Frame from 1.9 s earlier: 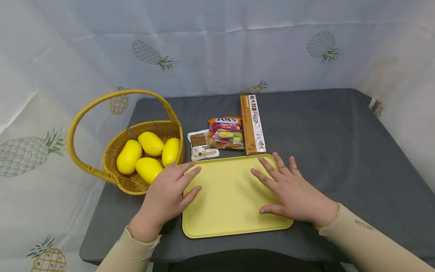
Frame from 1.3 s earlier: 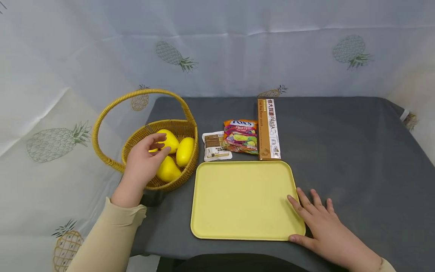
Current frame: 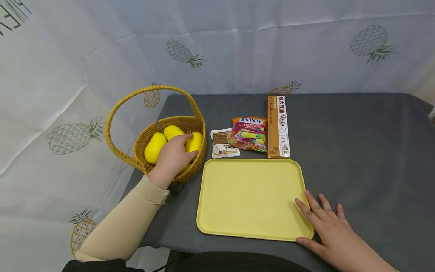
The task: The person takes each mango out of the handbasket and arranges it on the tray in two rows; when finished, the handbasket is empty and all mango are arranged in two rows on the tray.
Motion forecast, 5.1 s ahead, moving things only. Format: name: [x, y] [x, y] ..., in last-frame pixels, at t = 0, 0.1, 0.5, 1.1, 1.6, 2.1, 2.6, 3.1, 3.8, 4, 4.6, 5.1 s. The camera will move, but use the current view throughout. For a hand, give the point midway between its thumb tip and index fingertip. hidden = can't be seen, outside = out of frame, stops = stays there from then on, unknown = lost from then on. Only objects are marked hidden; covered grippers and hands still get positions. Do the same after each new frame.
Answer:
yellow mango: [194, 144] [193, 144] [193, 145] [183, 138] [205, 143] [244, 159] [272, 174] [284, 175] [287, 177] [283, 176] stops
left hand: [193, 144] [194, 145] [191, 144] [178, 138] [198, 148] [238, 161] [270, 174] [283, 174] [283, 178] [279, 178] [243, 181] [183, 153]

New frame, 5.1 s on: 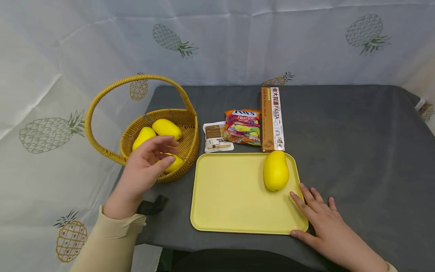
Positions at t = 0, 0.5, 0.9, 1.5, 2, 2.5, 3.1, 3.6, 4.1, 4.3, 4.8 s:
yellow mango: [169, 162] [169, 162] [167, 161] [170, 159] [170, 144] [176, 140] [214, 153] [229, 164] stops
left hand: [175, 150] [170, 143] [174, 155] [173, 160] [171, 144] [177, 136] [213, 151] [230, 157] stops

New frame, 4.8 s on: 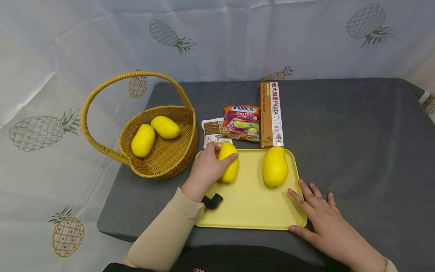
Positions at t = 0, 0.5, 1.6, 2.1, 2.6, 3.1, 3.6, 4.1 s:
left hand: [228, 153] [227, 154] [205, 136] [162, 102] [152, 101] [152, 108] [157, 117] [159, 117]

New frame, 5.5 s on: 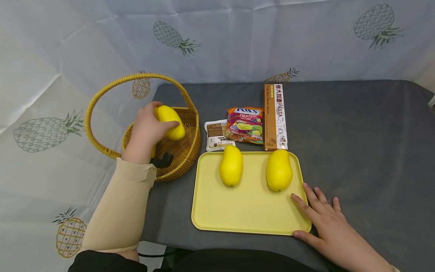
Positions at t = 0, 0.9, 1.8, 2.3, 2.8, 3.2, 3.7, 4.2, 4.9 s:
yellow mango: [170, 123] [198, 141] [245, 180] [252, 195] [251, 198] stops
left hand: [167, 112] [196, 135] [249, 178] [257, 192] stops

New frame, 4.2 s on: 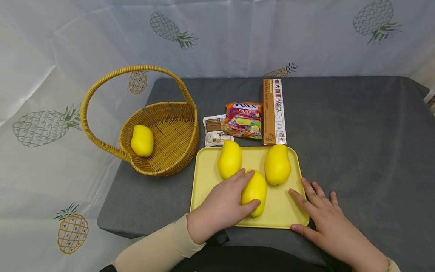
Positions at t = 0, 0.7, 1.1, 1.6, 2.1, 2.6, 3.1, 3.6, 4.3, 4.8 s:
yellow mango: [142, 141] [142, 141] [142, 141] [142, 141] [142, 141] [142, 141] [142, 141] [147, 140] [149, 139] [157, 131]
left hand: [257, 189] [256, 190] [250, 187] [234, 173] [199, 139] [163, 109] [144, 116] [138, 134] [144, 138] [154, 122]

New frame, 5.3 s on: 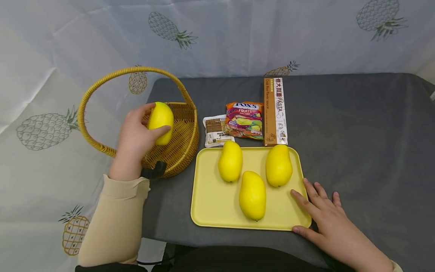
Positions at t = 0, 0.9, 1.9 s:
yellow mango: [160, 124] [191, 163] [204, 189]
left hand: [159, 114] [194, 160] [206, 183]

